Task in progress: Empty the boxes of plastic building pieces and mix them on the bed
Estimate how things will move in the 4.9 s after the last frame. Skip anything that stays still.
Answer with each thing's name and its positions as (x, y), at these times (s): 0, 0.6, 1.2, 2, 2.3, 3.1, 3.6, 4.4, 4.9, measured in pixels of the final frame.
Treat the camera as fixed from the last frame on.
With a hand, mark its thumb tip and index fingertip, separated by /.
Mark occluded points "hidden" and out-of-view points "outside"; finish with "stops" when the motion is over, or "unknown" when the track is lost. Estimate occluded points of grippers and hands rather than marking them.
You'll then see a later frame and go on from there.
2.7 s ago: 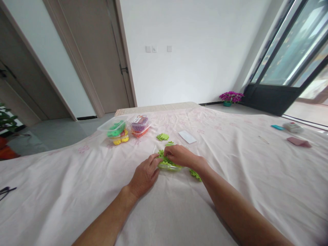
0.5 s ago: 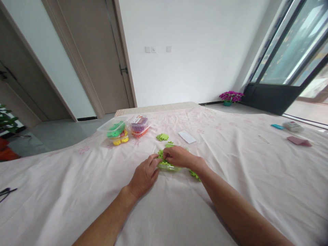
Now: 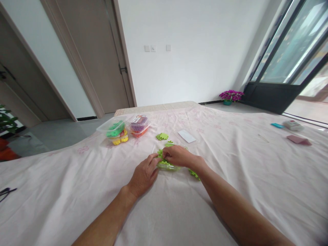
clear plastic box: (169, 164) (168, 164) (168, 164) (168, 164) (168, 164) (168, 160) (162, 152) (163, 155) (165, 157)
lime green ring piece: hidden hidden hidden hidden hidden hidden (183, 152) (183, 140) (171, 150)
left hand: (156, 169)/(162, 161) (157, 168)/(162, 160) (156, 168)/(161, 161) (156, 168)/(161, 161) (156, 168)/(162, 160) (156, 167)/(161, 160) (149, 162)/(153, 156) (151, 164)/(156, 158) (155, 167)/(160, 161)
right hand: (168, 157)/(164, 158) (168, 157)/(165, 158) (168, 157)/(165, 159) (168, 157)/(165, 158) (168, 157)/(165, 158) (171, 146)/(165, 146) (193, 153)/(190, 148) (187, 137)/(187, 137) (174, 144)/(172, 143)

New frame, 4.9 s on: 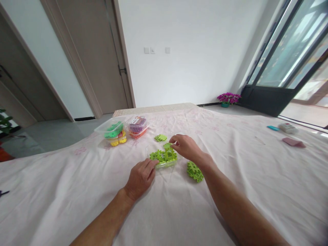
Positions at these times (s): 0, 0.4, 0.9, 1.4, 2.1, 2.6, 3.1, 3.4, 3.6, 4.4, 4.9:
clear plastic box: (163, 159) (162, 161) (163, 162) (164, 163) (164, 164) (164, 163) (164, 163) (164, 163) (164, 162) (159, 153) (160, 155)
lime green ring piece: (170, 152) (165, 155) (163, 157) (162, 159) (162, 158) (162, 158) (162, 159) (162, 160) (163, 158) hidden hidden
left hand: (154, 169)/(159, 163) (153, 169)/(159, 163) (155, 170)/(161, 164) (154, 171)/(162, 163) (154, 171)/(162, 163) (154, 171)/(161, 164) (154, 171)/(161, 163) (155, 169)/(161, 164) (156, 169)/(160, 164) (148, 165)/(152, 159) (150, 165)/(153, 160)
right hand: (173, 146)/(171, 145) (166, 157)/(166, 158) (167, 154)/(160, 153) (166, 157)/(161, 158) (166, 154)/(162, 156) (166, 155)/(161, 157) (165, 156)/(160, 156) (167, 158)/(162, 158) (166, 152)/(160, 152) (190, 166)/(185, 159) (191, 166)/(187, 158)

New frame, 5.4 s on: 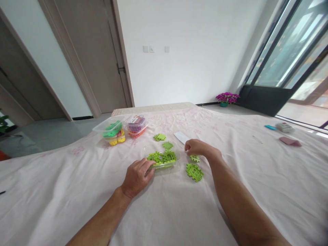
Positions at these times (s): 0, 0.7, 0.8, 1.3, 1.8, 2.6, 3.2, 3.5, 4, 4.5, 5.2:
clear plastic box: (162, 161) (165, 163) (166, 163) (165, 163) (150, 152) (150, 152) (157, 159) (161, 160) (158, 162) (162, 160) (160, 159)
lime green building piece: (195, 159) (170, 156) (169, 156) (169, 159) hidden hidden hidden hidden hidden hidden hidden
lime green lattice piece: (194, 171) (194, 171) (194, 171) (194, 171) (194, 171) (192, 173) (188, 153) (161, 148) (155, 159) (160, 158) hidden
lime green building piece: hidden hidden hidden hidden hidden (189, 164) (189, 164) (189, 164) (189, 164) (189, 164) (166, 143)
left hand: (153, 168)/(155, 165) (156, 171)/(158, 167) (156, 171)/(158, 167) (156, 170)/(157, 167) (142, 159)/(143, 156) (142, 160)/(143, 156) (148, 165)/(150, 162) (150, 167)/(152, 164) (153, 168)/(152, 157) (155, 169)/(155, 161) (154, 168)/(155, 163)
right hand: (191, 154)/(187, 151) (173, 158)/(164, 155) (172, 158)/(164, 154) (176, 153)/(170, 152) (192, 166)/(186, 156) (191, 174)/(185, 165) (187, 148)/(184, 147) (163, 144)/(162, 143) (154, 153)/(149, 154) (183, 159)/(183, 150) (168, 148)/(160, 142)

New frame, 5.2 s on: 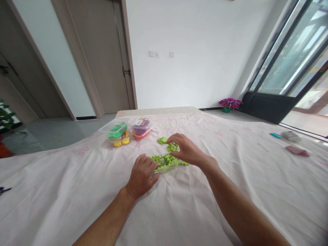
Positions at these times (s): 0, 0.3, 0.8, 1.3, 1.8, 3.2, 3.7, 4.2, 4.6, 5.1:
lime green building piece: (173, 148) (168, 157) (169, 158) hidden hidden hidden hidden hidden hidden hidden
lime green lattice piece: (184, 163) (184, 163) (184, 163) (185, 161) (183, 155) (167, 157) stops
right hand: (174, 152)/(167, 146) (169, 159)/(162, 156) (175, 145)/(172, 145) (185, 161)/(180, 152) (186, 159)/(183, 153) (174, 158)/(164, 153) (172, 160)/(165, 157) (173, 158)/(168, 159) stops

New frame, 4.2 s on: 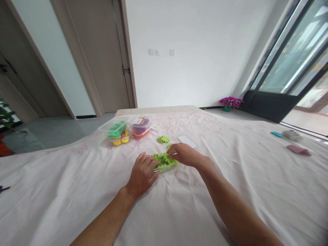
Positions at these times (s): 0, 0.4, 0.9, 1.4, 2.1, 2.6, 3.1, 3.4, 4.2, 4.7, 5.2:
lime green solid square piece: (169, 147) (169, 147) (169, 147) (169, 147) (169, 147) (169, 147) (175, 147) (178, 144) (166, 144) (166, 157) (165, 154)
right hand: (173, 157)/(168, 158) (174, 157)/(168, 159) (173, 156)/(167, 157) (175, 148)/(169, 146) (177, 144)/(171, 143) (177, 147)/(174, 152) (179, 151)/(177, 153) (182, 146)/(179, 146) (173, 140)/(170, 140) (170, 146)/(164, 145) (181, 145)/(177, 142)

